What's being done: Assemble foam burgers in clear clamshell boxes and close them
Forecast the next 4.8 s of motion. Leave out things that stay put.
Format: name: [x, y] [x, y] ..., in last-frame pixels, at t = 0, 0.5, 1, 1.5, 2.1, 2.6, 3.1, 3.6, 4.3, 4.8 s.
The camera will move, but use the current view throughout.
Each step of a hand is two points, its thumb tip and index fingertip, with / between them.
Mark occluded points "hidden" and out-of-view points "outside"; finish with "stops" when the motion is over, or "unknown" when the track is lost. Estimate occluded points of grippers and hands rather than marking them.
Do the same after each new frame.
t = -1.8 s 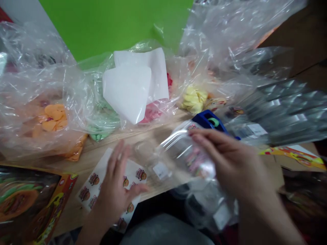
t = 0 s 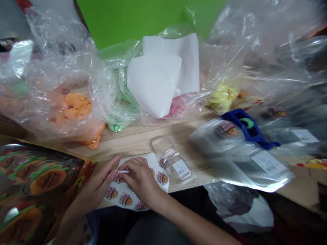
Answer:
clear clamshell box: [173, 159] [173, 159] [173, 159] [173, 159] [173, 163] [168, 174] [170, 173] [297, 159] [258, 149] [258, 149]
clear clamshell box: hidden hidden hidden hidden hidden hidden hidden [169, 163] [178, 175] [189, 183]
sheet of burger stickers: [135, 182] [132, 185] [135, 177] [134, 182] [130, 175] stops
burger logo sticker: [121, 175] [132, 150] hidden hidden [197, 138] [191, 136] [186, 133] outside [196, 154] [186, 163]
burger logo sticker: hidden hidden hidden [129, 178] [188, 172] [165, 159] [166, 161] [288, 130] [241, 126] [241, 126]
left hand: [118, 170]/[120, 157] [115, 159]/[118, 153] [123, 168]/[121, 152] [120, 164]/[118, 151] [169, 159]/[163, 141] [162, 171]/[156, 143] [164, 167]/[157, 144] [157, 158]/[153, 141] [170, 165]/[167, 144] [177, 169]/[174, 146]
right hand: [118, 175]/[119, 174] [135, 170]/[131, 159] [133, 176]/[123, 162] [133, 173]/[133, 159] [192, 163]/[201, 141] [168, 154]/[171, 137] [176, 153]/[186, 135] [289, 125]/outside [205, 147]/[202, 136] [199, 155]/[202, 135]

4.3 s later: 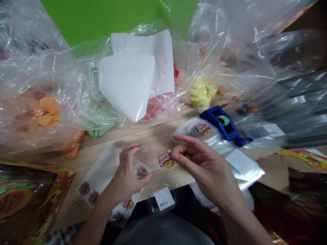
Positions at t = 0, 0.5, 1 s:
clear clamshell box: [155, 180] [158, 192] [156, 195]
burger logo sticker: [166, 160] [151, 174] [150, 177]
left hand: [148, 170]/[142, 149] [149, 176]/[141, 155] [147, 179]/[137, 160]
right hand: [172, 153]/[171, 141] [161, 165]/[166, 143] [141, 176]/[160, 137]

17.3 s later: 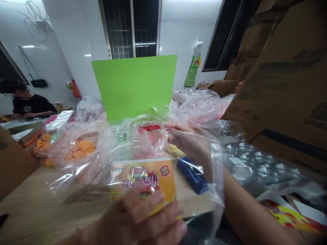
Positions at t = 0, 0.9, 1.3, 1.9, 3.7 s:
large clear plastic bag: [148, 174] [139, 183] [138, 181] [130, 166] [128, 181]
left hand: [157, 218]/[167, 198] [127, 175]/[128, 180] [117, 163]/[117, 169] [128, 137]/[151, 139] [56, 156]/[69, 170]
right hand: [166, 130]/[165, 128] [156, 227]/[141, 214] [164, 160]/[158, 162] [193, 78]/[184, 90] [191, 145]/[186, 153]

